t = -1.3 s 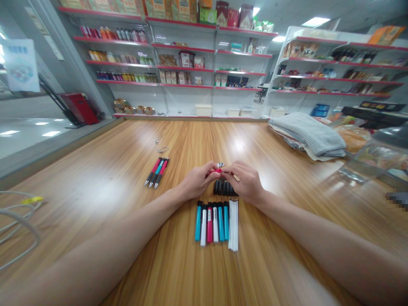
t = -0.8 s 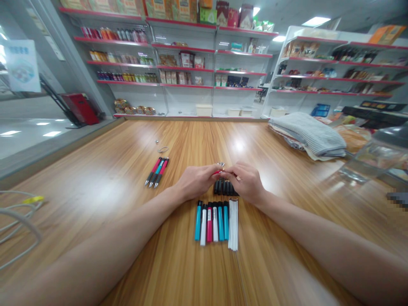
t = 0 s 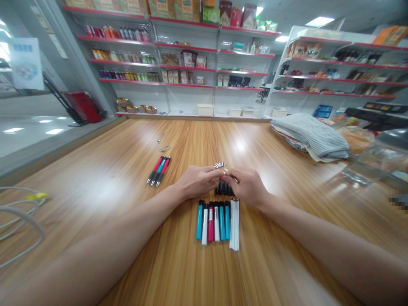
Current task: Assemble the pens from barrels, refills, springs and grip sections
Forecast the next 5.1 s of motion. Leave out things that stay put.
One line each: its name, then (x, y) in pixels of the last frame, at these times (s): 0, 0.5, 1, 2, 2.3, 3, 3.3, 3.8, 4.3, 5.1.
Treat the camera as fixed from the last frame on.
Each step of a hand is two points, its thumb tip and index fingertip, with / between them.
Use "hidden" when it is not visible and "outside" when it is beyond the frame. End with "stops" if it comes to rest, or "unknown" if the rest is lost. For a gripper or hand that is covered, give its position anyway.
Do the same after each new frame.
red pen barrel: (215, 175) (213, 176) (213, 175) (210, 171) (209, 170) (208, 168) (210, 169) (216, 175) hidden hidden
white pen refill: (238, 224) (238, 224) (245, 230) (237, 159) (237, 160) (238, 158) (237, 161) (228, 173) (222, 171) (215, 169)
left hand: (219, 179)/(224, 175) (218, 176)/(220, 174) (218, 175)/(219, 173) (216, 172)/(217, 169) (215, 172)/(216, 168) (214, 170)/(213, 167) (216, 171)/(215, 167) (220, 178)/(221, 172) (216, 172)/(214, 175) (210, 171)/(208, 174)
right hand: (225, 178)/(226, 181) (231, 186)/(245, 194) (247, 213)/(255, 216) (247, 153)/(250, 154) (247, 155)/(250, 155) (246, 156)/(249, 156) (244, 160)/(247, 160) (231, 175)/(229, 177) (239, 164)/(236, 172) (229, 168)/(229, 169)

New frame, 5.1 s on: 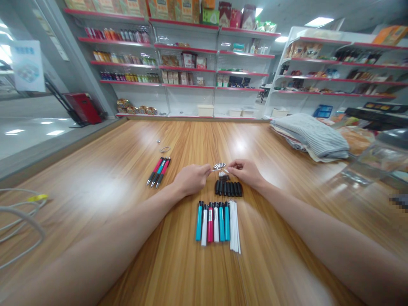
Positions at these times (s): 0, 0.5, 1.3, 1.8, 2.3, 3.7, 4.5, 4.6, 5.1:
black grip section: (240, 189) (240, 189) (240, 189) (240, 189) (240, 189) (246, 189) (230, 170) stops
right hand: (229, 169)/(228, 170) (227, 171)/(227, 172) (228, 175)/(227, 174) (234, 180)/(232, 179) (228, 171)/(227, 171) (248, 184)/(243, 178) (235, 168)/(237, 170) stops

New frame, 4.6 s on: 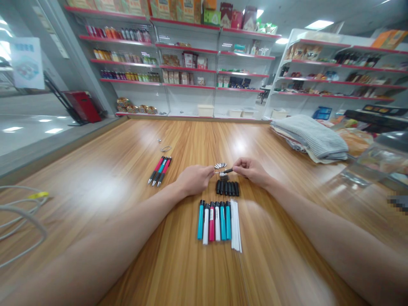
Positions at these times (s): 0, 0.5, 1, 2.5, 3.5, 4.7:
black grip section: (228, 171) (228, 171) (221, 172) (222, 172) (222, 172) (218, 167)
left hand: (214, 174)/(211, 175) (213, 174)/(211, 175) (219, 176)/(218, 171) (218, 176)/(220, 174) (219, 177)/(223, 173) (217, 170)/(215, 170)
right hand: (233, 169)/(235, 170) (233, 169)/(236, 171) (225, 172)/(227, 175) (225, 177)/(222, 174) (224, 179)/(223, 175) (233, 168)/(230, 167)

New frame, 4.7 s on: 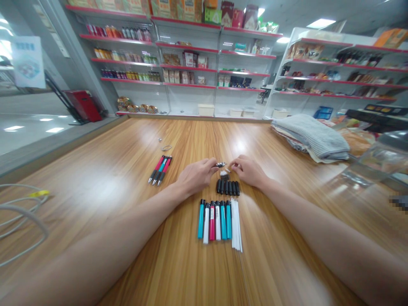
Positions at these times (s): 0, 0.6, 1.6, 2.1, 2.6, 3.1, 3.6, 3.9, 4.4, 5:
red pen barrel: hidden hidden hidden (210, 172) (211, 171) (212, 171) (211, 163) (210, 158) (207, 159) (212, 164)
black grip section: (219, 166) (218, 165) (220, 166) (217, 169) (220, 168) (218, 169) (218, 169) (200, 157) (198, 152) (205, 149)
silver pen tip: hidden hidden (225, 166) (225, 168) (225, 168) (225, 168) (225, 169) (194, 158) (192, 149) (202, 143)
left hand: (218, 169)/(215, 170) (217, 170)/(214, 173) (219, 171)/(216, 171) (219, 172)/(216, 170) (219, 172)/(219, 169) (219, 172)/(218, 167) (219, 170)/(216, 170) (212, 159)/(206, 157) (201, 148)/(204, 155) (209, 152)/(214, 161)
right hand: (234, 167)/(231, 167) (237, 168)/(234, 167) (228, 168)/(224, 166) (228, 168)/(224, 169) (228, 168)/(226, 171) (228, 168)/(226, 171) (228, 169)/(227, 172) (224, 170)/(226, 155) (224, 178)/(215, 164) (222, 188)/(215, 183)

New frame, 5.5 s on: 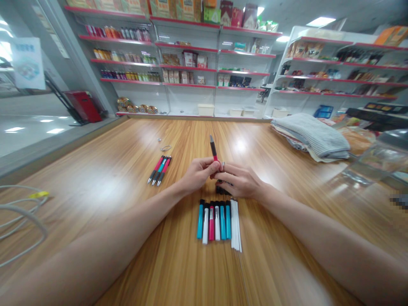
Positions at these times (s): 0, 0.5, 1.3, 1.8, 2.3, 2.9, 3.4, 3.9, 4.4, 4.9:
red pen barrel: (215, 160) (216, 160) (180, 134) (153, 156) (149, 167) (154, 166) (157, 166) (154, 166) stops
black grip section: (213, 148) (213, 149) (181, 148) (136, 169) (141, 175) (146, 176) stops
silver pen tip: (211, 138) (212, 139) (182, 157) (130, 174) (136, 181) (141, 182) (145, 182) stops
left hand: (220, 164)/(221, 172) (221, 165)/(221, 173) (177, 131)/(184, 131) (156, 153)/(149, 150) (154, 170)/(153, 168) unknown
right hand: (222, 184)/(214, 179) (222, 184)/(216, 180) (229, 171)/(222, 158) (230, 169)/(223, 158) (230, 169)/(222, 159) (230, 169)/(222, 160) (230, 169)/(222, 159) (230, 168)/(222, 160) (231, 167)/(223, 160) (234, 163)/(229, 157)

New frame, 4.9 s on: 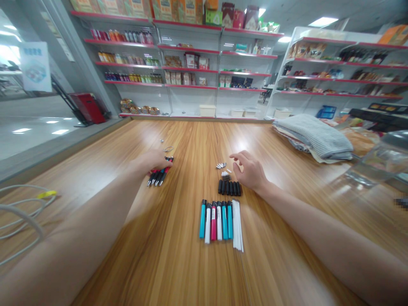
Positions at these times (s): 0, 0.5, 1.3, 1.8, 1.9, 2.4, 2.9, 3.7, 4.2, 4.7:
turquoise pen barrel: (203, 219) (203, 219) (181, 214) (205, 178) (205, 182) (207, 179) (203, 173) (211, 179) (205, 178) (205, 178)
right hand: (236, 164)/(231, 158) (238, 165)/(234, 162) (239, 168)/(236, 167) (234, 169)/(233, 169) (233, 170)/(232, 169) (230, 170)/(231, 170) (232, 167)/(232, 170) (221, 181)/(230, 183) (245, 216)/(260, 213) (243, 209)/(255, 210)

